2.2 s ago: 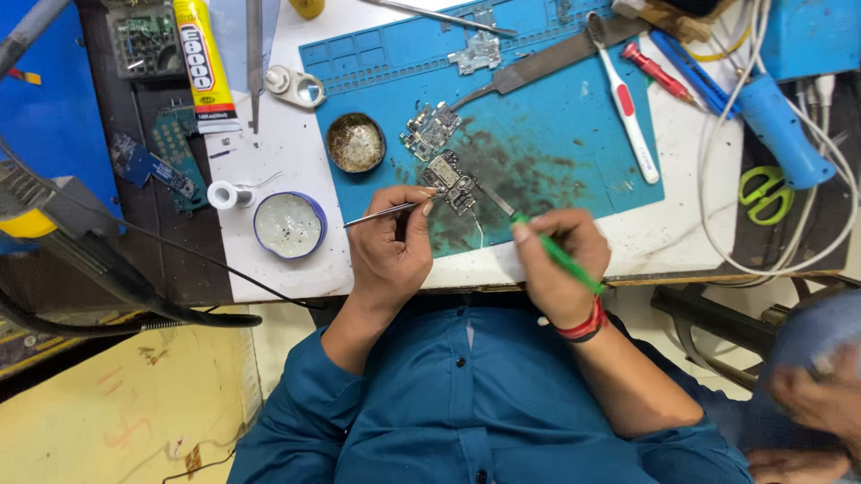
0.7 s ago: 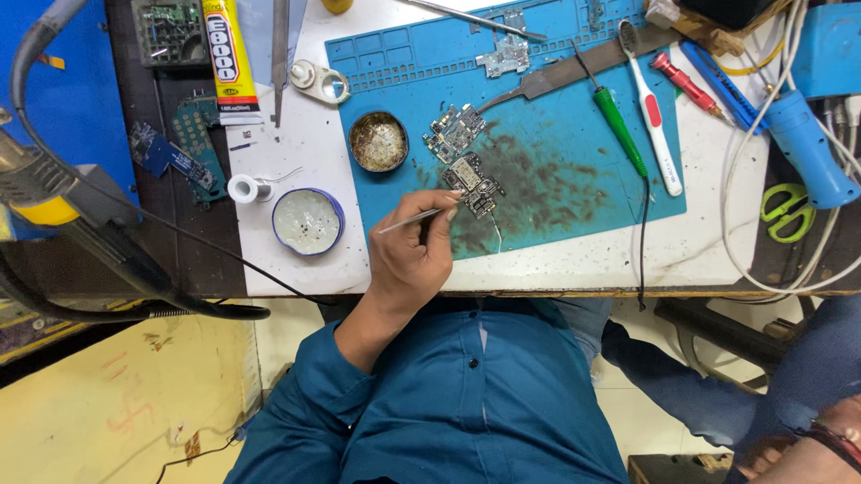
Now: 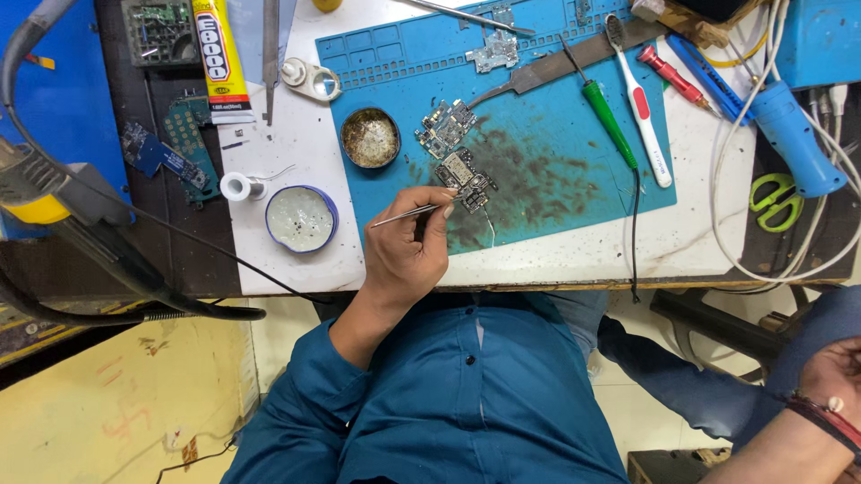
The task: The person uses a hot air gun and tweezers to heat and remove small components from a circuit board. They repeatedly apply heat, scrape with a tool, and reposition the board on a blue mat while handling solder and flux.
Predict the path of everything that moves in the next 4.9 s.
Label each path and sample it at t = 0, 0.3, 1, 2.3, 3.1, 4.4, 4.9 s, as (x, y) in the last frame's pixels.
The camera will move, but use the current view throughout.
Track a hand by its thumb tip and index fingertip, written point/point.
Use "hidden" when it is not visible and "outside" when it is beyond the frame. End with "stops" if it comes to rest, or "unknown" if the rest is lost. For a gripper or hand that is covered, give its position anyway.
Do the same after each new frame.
green-handled soldering iron: (603, 108) (603, 108) (603, 108) (552, 215) (512, 247) stops
right hand: outside/(843, 358) (854, 304)/(840, 307) (659, 319)/(556, 293) (547, 241)/(553, 214) (502, 238)/(510, 237) stops

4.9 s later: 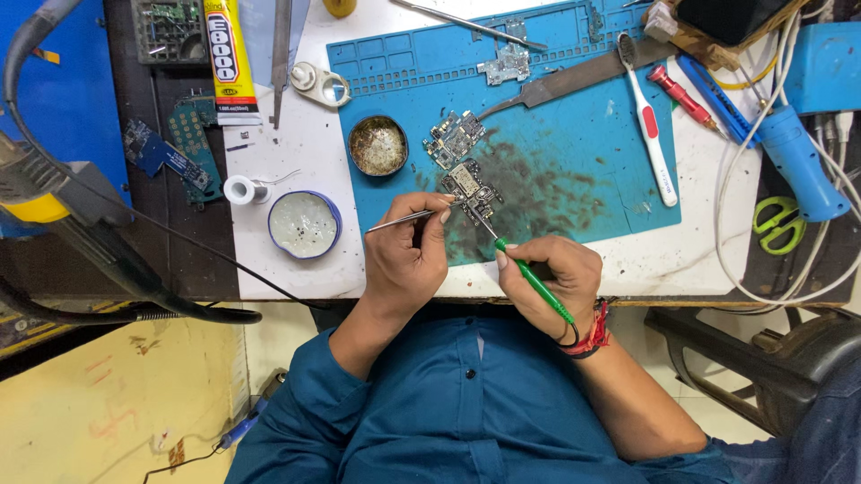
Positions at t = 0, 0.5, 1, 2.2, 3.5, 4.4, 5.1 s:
green-handled soldering iron: (518, 262) (518, 263) (520, 261) (521, 261) (540, 258) (523, 253) (526, 250)
right hand: (506, 252)/(513, 250) (506, 253)/(515, 252) (507, 250)/(516, 249) (509, 250)/(518, 249) (518, 241)/(531, 233) (506, 241)/(518, 241) (509, 240)/(520, 241)

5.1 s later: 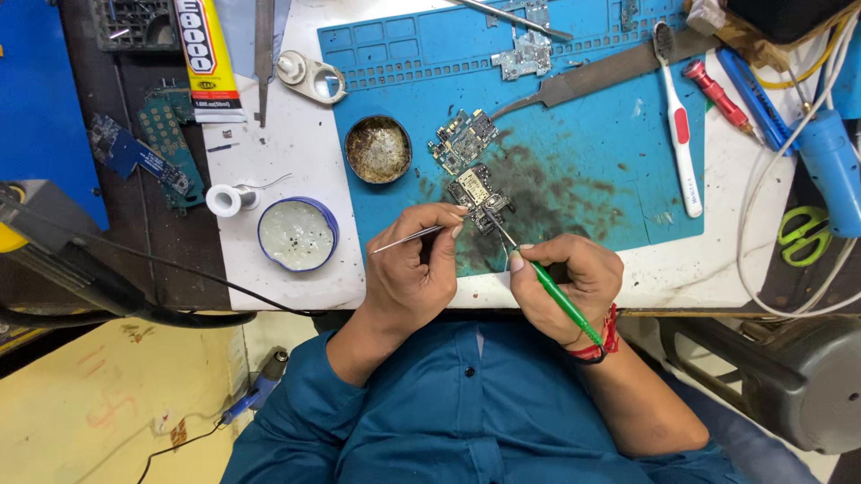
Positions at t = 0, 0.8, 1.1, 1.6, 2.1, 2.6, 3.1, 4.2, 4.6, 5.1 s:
metal tweezers: (418, 234) (416, 234) (417, 234) (415, 234) (411, 233) (411, 232) (411, 230) (412, 229) (413, 227) (401, 222)
right hand: (518, 254)/(529, 256) (516, 256)/(527, 257) (516, 257)/(527, 256) (516, 257)/(526, 255) (513, 257)/(524, 258) (512, 255)/(522, 256) (511, 255)/(520, 255) (514, 259)/(524, 259) (514, 257)/(524, 258) (529, 247)/(542, 236)

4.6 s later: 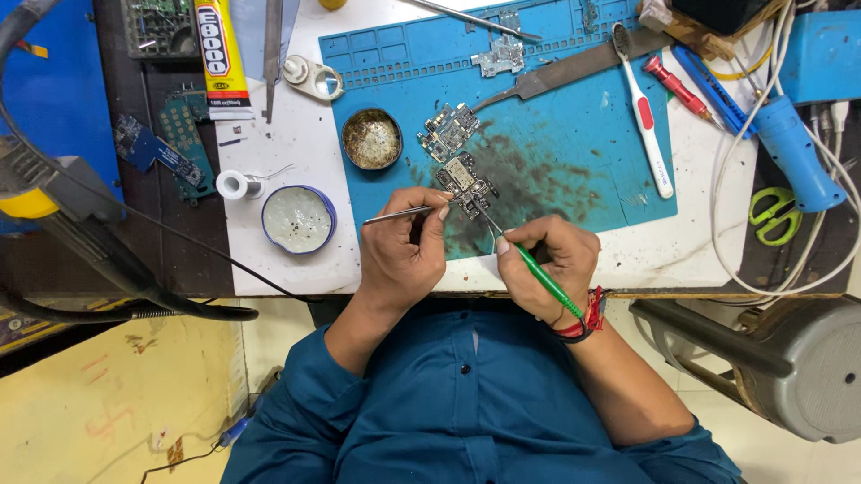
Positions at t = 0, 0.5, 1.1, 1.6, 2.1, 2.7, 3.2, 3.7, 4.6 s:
green-handled soldering iron: (522, 253) (534, 239) (529, 240) (537, 235) (511, 220) (595, 246) outside hidden hidden
metal tweezers: (408, 211) (397, 206) (415, 219) (415, 216) (370, 210) (371, 209) (379, 210) (392, 214) (392, 212)
left hand: (442, 207)/(437, 198) (436, 205)/(429, 192) (450, 207)/(443, 201) (450, 207)/(444, 203) (404, 203)/(390, 192) (406, 202)/(390, 190) (419, 204)/(401, 188) (432, 208)/(415, 192) (437, 208)/(423, 195)
right hand: (504, 239)/(513, 238) (517, 228)/(528, 217) (508, 225)/(518, 222) (515, 219)/(522, 211) (464, 220)/(497, 177) (584, 249)/(607, 229) outside outside outside

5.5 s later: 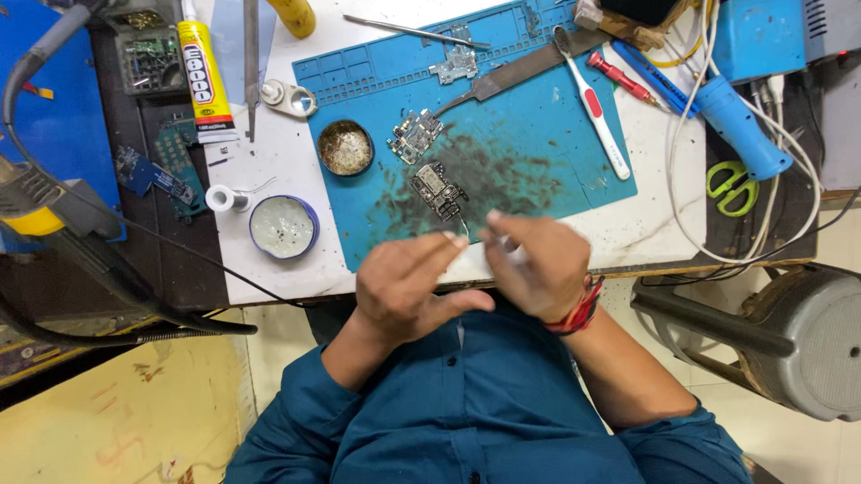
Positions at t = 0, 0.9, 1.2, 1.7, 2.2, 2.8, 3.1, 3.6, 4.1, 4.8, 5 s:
metal tweezers: (495, 239) (548, 186) (541, 204) (503, 223) (497, 228) (496, 226) (517, 215) (508, 220) stops
left hand: (488, 299)/(458, 241) (447, 223)/(412, 164) (452, 221)/(414, 166) (450, 220)/(430, 189) (451, 222)/(433, 192) (449, 222)/(438, 190) (450, 221)/(433, 182) (447, 220)/(437, 196) stops
right hand: (487, 238)/(497, 214) (507, 179)/(515, 161) (497, 194)/(506, 177) (465, 213)/(472, 196) (465, 215)/(471, 197) (462, 215)/(471, 196) (477, 207)/(484, 189) (472, 208)/(474, 194) stops

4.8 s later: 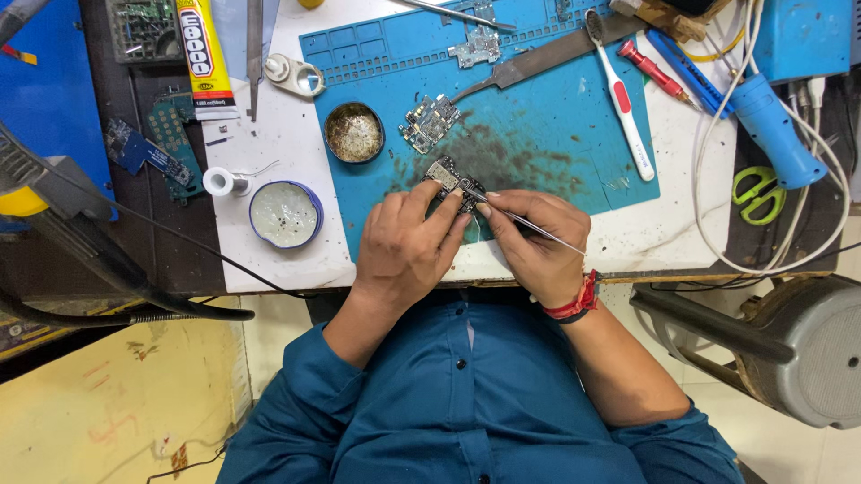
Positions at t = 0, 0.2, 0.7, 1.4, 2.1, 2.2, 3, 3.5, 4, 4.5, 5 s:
metal tweezers: (526, 223) (526, 223) (531, 223) (530, 222) (535, 218) (536, 218) (542, 294) (468, 312) (382, 340) (307, 256) (558, 252)
black hot air gun with yellow collar: (20, 202) (20, 202) (20, 202) (20, 202) (20, 202) (20, 202) outside (516, 256) (371, 269) (154, 442) (373, 269)
round blue tin of flux paste: (285, 214) (285, 214) (285, 214) (285, 214) (285, 214) (285, 214) (285, 214) (285, 214) (285, 214) (256, 181) (218, 194)
white spool of solder wire: (225, 181) (225, 181) (225, 181) (225, 181) (225, 181) (225, 181) (225, 181) (225, 181) (225, 181) (184, 180) (103, 182)
left hand: (466, 219)/(456, 192) (466, 219)/(457, 191) (466, 219)/(456, 192) (465, 219)/(456, 190) (430, 249)/(417, 228) (352, 266)/(322, 252) (63, 314)/(61, 296) (447, 375)/(418, 353) (302, 418)/(280, 315) outside (381, 240)/(356, 240)
right hand: (489, 210)/(492, 196) (488, 209)/(491, 195) (489, 208)/(494, 195) (490, 208)/(493, 194) (494, 207)/(505, 188) (495, 208)/(507, 189) (512, 271)/(514, 268) (456, 305)/(443, 302) (369, 373)/(358, 373) (320, 302)/(302, 272) (537, 244)/(540, 219)

